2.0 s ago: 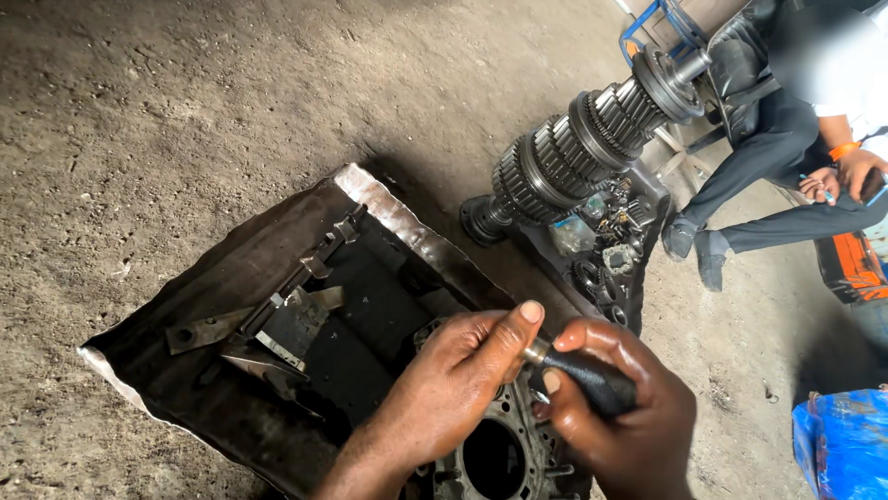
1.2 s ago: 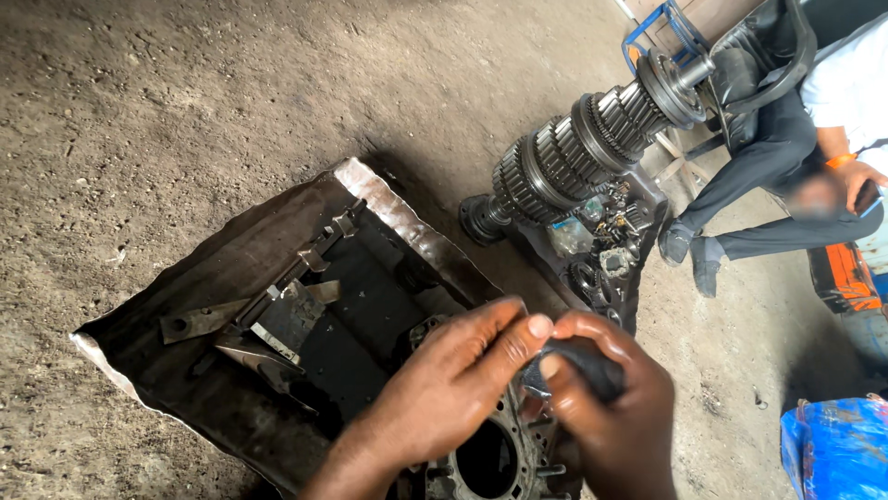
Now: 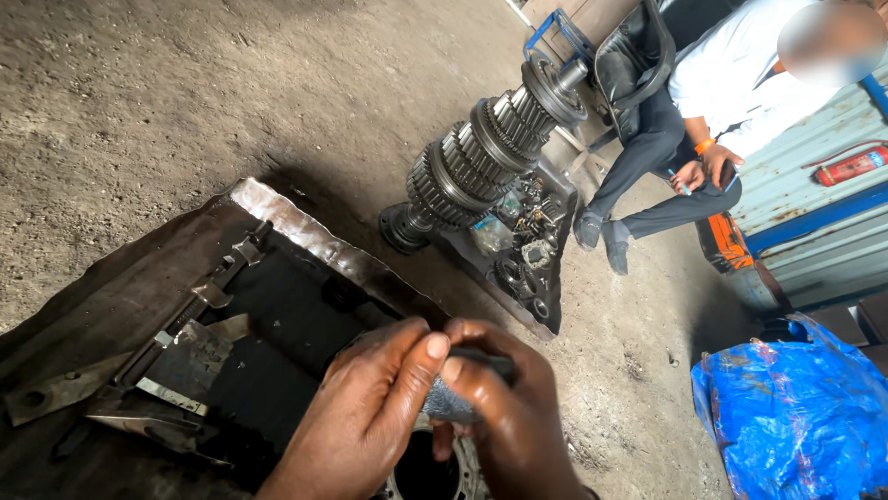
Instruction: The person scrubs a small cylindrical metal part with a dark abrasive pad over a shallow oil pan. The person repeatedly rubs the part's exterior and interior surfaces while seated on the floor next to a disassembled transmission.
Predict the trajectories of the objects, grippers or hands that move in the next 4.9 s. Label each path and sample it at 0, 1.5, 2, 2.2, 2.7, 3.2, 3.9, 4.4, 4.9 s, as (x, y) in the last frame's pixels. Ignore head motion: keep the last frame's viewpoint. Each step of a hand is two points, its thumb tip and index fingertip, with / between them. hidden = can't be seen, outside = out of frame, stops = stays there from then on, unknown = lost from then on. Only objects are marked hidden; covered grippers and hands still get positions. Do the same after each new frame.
small cylindrical metal part: (441, 364) (435, 362) (422, 373) (439, 347) (464, 361) (467, 373) (458, 349) (445, 351) (470, 352)
dark abrasive pad: (465, 386) (479, 384) (476, 393) (473, 377) (507, 385) (523, 404) (503, 389) (494, 395) (522, 372)
left hand: (436, 343)/(433, 372) (431, 338)/(446, 378) (412, 341)/(397, 389) (430, 362)/(430, 350) (446, 340)/(444, 346) (453, 347)/(453, 333) (455, 351)/(456, 374) (452, 352)/(446, 374) (423, 328)/(441, 390)
right hand: (453, 369)/(444, 345) (453, 387)/(454, 348) (441, 401)/(450, 351) (480, 362)/(458, 339) (486, 377)/(483, 342) (489, 407)/(497, 362) (499, 357)/(474, 339) (488, 367)/(459, 355) (505, 366)/(498, 333)

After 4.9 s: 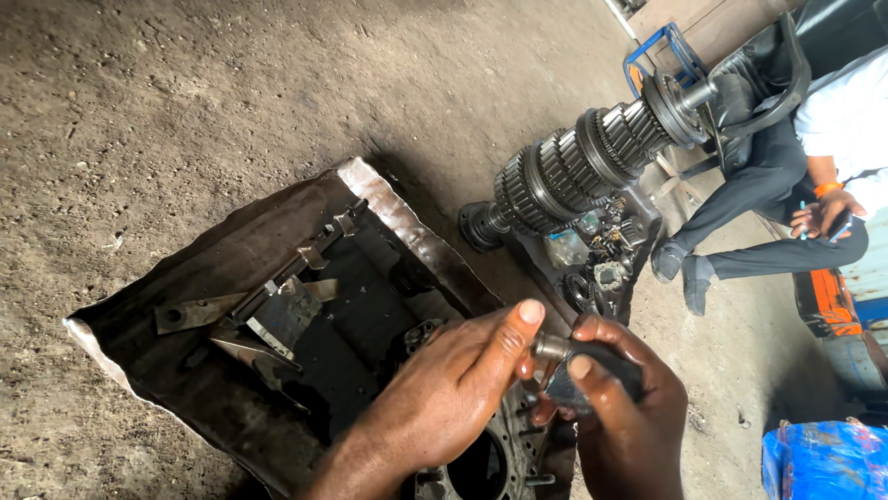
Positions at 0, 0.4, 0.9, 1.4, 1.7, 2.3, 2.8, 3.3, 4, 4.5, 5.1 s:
small cylindrical metal part: (549, 347) (540, 350) hidden hidden hidden (501, 365) (497, 362) (494, 372) (532, 367) (534, 368) (550, 346)
dark abrasive pad: (594, 376) (579, 382) (543, 391) (549, 387) (548, 381) (542, 396) (544, 396) (543, 404) (561, 394) (561, 395) (583, 362)
left hand: (519, 313)/(514, 377) (525, 326)/(522, 359) (516, 336)/(505, 369) (512, 336)/(521, 349) (512, 331)/(505, 347) (497, 327)/(482, 360) (490, 335)/(496, 370) (487, 349)/(498, 357) (517, 357)/(501, 344) (517, 358)/(504, 351) (527, 332)/(526, 310)
right hand: (580, 367)/(573, 337) (557, 379)/(565, 346) (512, 390)/(524, 351) (519, 379)/(533, 340) (523, 375)/(520, 344) (511, 389)/(519, 353) (514, 393)/(526, 352) (516, 395)/(523, 359) (565, 365)/(530, 342) (564, 366)/(527, 338) (592, 346)/(566, 331)

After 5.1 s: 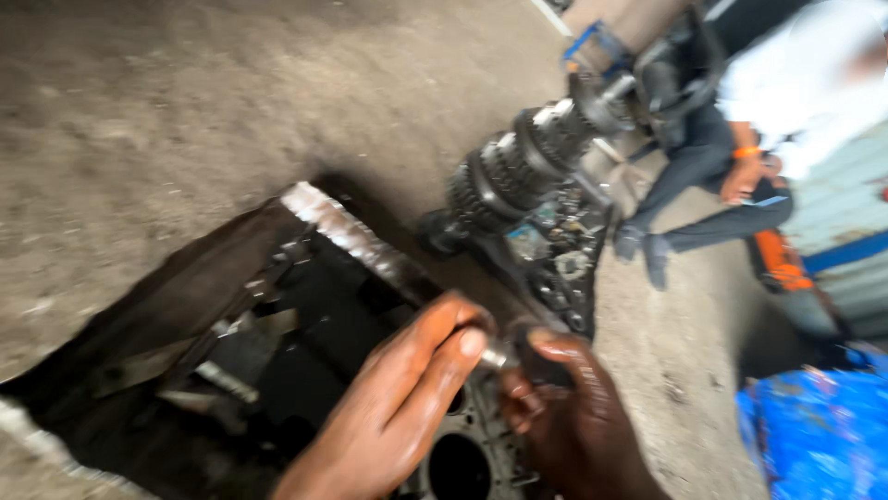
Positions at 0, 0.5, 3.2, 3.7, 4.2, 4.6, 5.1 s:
small cylindrical metal part: (493, 356) (477, 327) hidden hidden (500, 338) stops
dark abrasive pad: (544, 361) (541, 366) hidden (507, 345) (537, 339) stops

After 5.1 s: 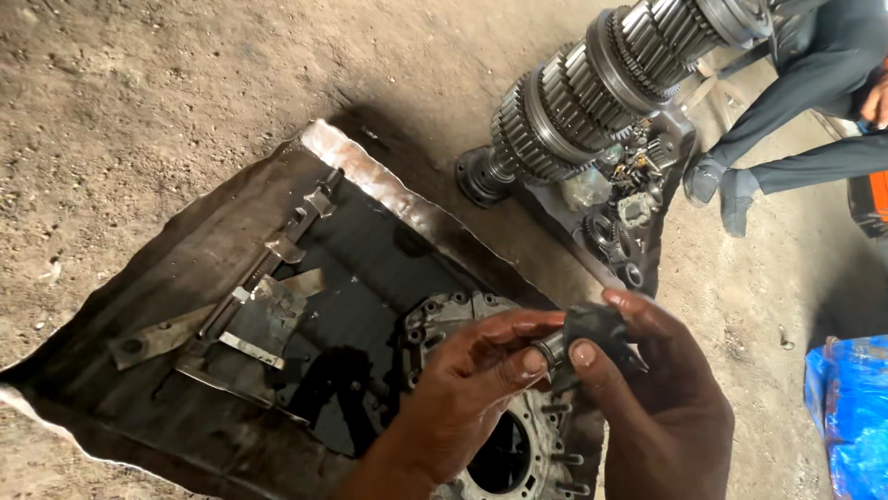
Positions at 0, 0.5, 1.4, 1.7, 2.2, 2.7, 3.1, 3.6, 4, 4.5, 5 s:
small cylindrical metal part: (549, 349) (549, 346) (547, 344) (552, 341) (536, 330) (531, 338) (519, 336) (549, 327) (561, 329) (549, 332) (544, 336)
dark abrasive pad: (597, 344) (602, 345) (605, 345) (620, 342) (601, 333) (590, 345) (576, 347) (609, 337) (624, 332) (610, 353) (604, 361)
left hand: (528, 351)/(547, 323) (537, 352)/(554, 323) (535, 353)/(553, 319) (533, 355)/(551, 321) (517, 342)/(540, 312) (516, 350)/(528, 315) (520, 345)/(537, 315) (530, 334)/(555, 307) (532, 338)/(572, 307) (537, 344)/(571, 313) (534, 339)/(574, 314)
right hand: (582, 354)/(610, 304) (581, 353)/(591, 323) (579, 350)/(607, 317) (580, 337)/(598, 312) (573, 347)/(596, 318) (560, 348)/(569, 324) (551, 342)/(565, 317) (577, 348)/(602, 309) (605, 334)/(614, 302) (593, 342)/(610, 320) (592, 332)/(612, 306)

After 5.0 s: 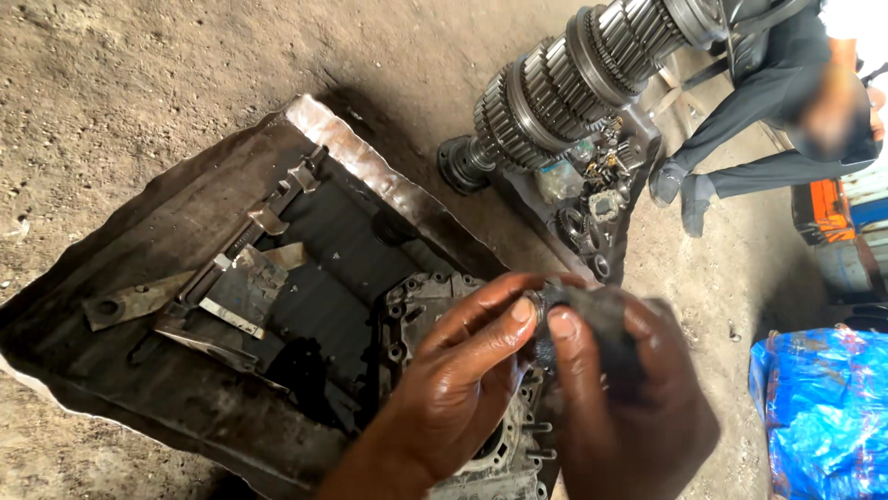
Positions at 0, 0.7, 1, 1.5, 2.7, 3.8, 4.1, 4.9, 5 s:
small cylindrical metal part: (534, 304) (542, 321) (556, 322) (560, 320) (533, 322) (535, 336) (543, 326) (561, 317) (531, 334)
dark abrasive pad: (591, 331) (599, 337) (623, 335) (639, 328) (591, 332) (587, 347) (602, 330) (628, 301) (585, 338)
left hand: (526, 305)/(565, 286) (537, 324)/(563, 295) (542, 331)/(569, 297) (533, 334)/(554, 295) (522, 327)/(554, 287) (530, 339)/(551, 297) (532, 335)/(550, 284) (536, 340)/(546, 289) (534, 338)/(544, 289)
right hand: (581, 302)/(603, 278) (583, 316)/(597, 291) (583, 315)/(597, 288) (588, 325)/(599, 301) (566, 329)/(585, 297) (578, 322)/(590, 309) (573, 318)/(592, 288) (574, 317)/(599, 286) (566, 324)/(595, 303)

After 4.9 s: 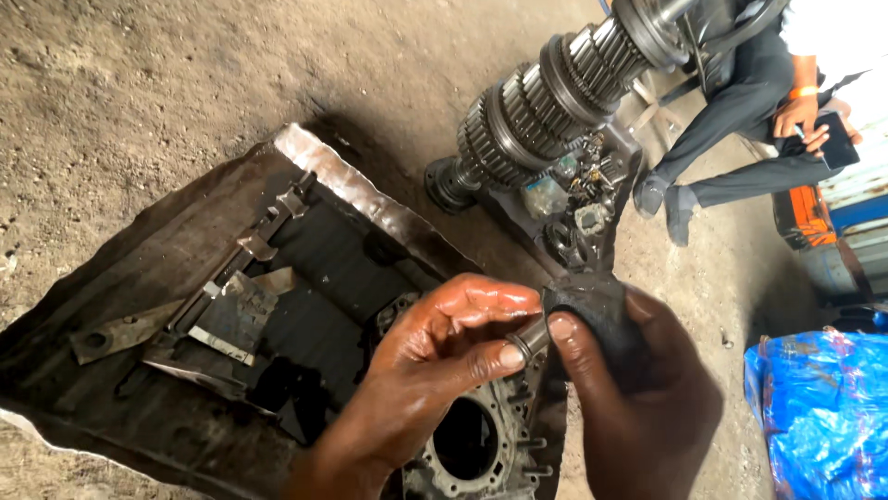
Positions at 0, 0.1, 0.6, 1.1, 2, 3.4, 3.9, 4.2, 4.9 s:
small cylindrical metal part: (530, 339) (503, 357) (529, 358) (514, 349) (509, 351) (526, 336) (509, 324) (515, 329) (523, 327)
dark abrasive pad: (594, 319) (557, 357) (594, 346) (568, 338) (565, 344) (587, 331) (568, 353) stops
left hand: (507, 363)/(515, 312) (505, 361)/(513, 312) (508, 368)/(524, 322) (507, 364)/(516, 298) (507, 362)/(515, 309) (506, 352)/(521, 303) (500, 335)/(518, 304) stops
right hand: (544, 337)/(566, 306) (538, 345)/(564, 322) (567, 328)/(584, 306) (543, 345)/(580, 300) (539, 334)/(568, 312) (546, 328)/(571, 302) (548, 337)/(567, 322) (542, 320)/(567, 297) (541, 322)/(561, 304)

